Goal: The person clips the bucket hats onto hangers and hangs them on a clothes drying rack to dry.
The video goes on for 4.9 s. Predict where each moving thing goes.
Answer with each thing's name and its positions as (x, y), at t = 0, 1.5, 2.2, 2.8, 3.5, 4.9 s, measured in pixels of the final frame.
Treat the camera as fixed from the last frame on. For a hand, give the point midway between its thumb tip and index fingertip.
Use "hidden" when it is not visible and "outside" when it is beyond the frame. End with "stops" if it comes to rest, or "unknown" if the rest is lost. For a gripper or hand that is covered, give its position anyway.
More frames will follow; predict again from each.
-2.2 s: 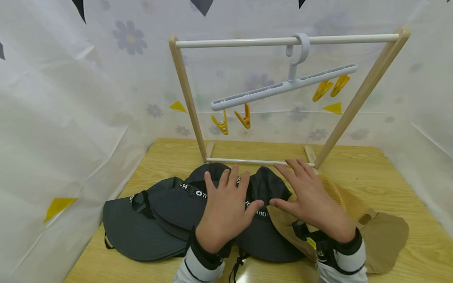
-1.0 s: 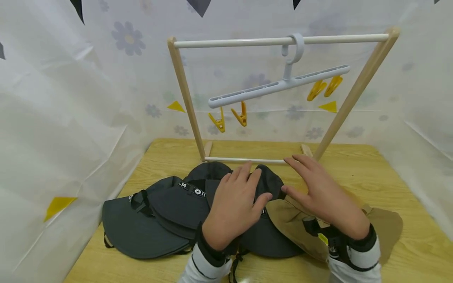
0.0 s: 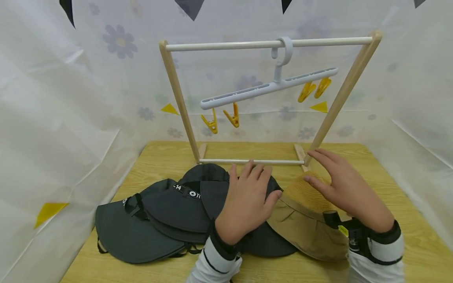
left hand: (279, 180) (275, 184) (274, 185) (274, 185) stops
right hand: (308, 167) (321, 170) (323, 176) (318, 179) (315, 174) (320, 170)

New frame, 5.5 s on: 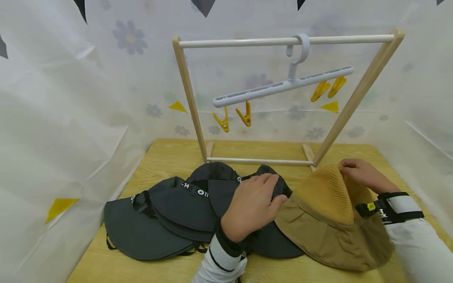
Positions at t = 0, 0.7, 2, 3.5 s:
tan bucket hat with yellow knit crown: (335, 216) (332, 210) (328, 204) (315, 208)
left hand: (284, 186) (286, 180) (317, 150) (292, 153)
right hand: (340, 168) (346, 163) (332, 158) (329, 161)

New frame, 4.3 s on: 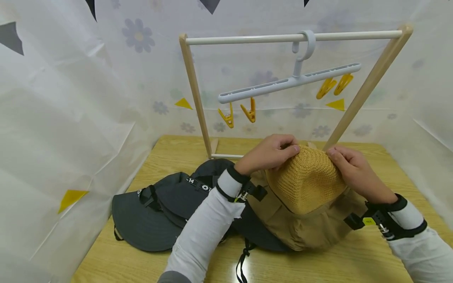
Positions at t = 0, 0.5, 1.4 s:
tan bucket hat with yellow knit crown: (306, 198) (305, 192) (292, 184)
right hand: (332, 158) (328, 158) (330, 114)

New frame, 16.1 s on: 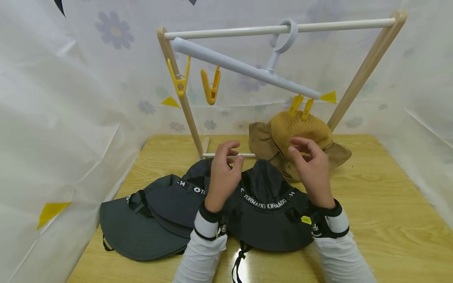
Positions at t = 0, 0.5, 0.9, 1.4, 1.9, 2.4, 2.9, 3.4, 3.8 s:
left hand: (243, 149) (246, 151) (248, 152) (250, 154) (251, 156) (253, 159) (254, 161) (254, 163) (254, 165)
right hand: (292, 143) (287, 147) (282, 149) (280, 151) (276, 154) (274, 156) (274, 157) (274, 158) (272, 160)

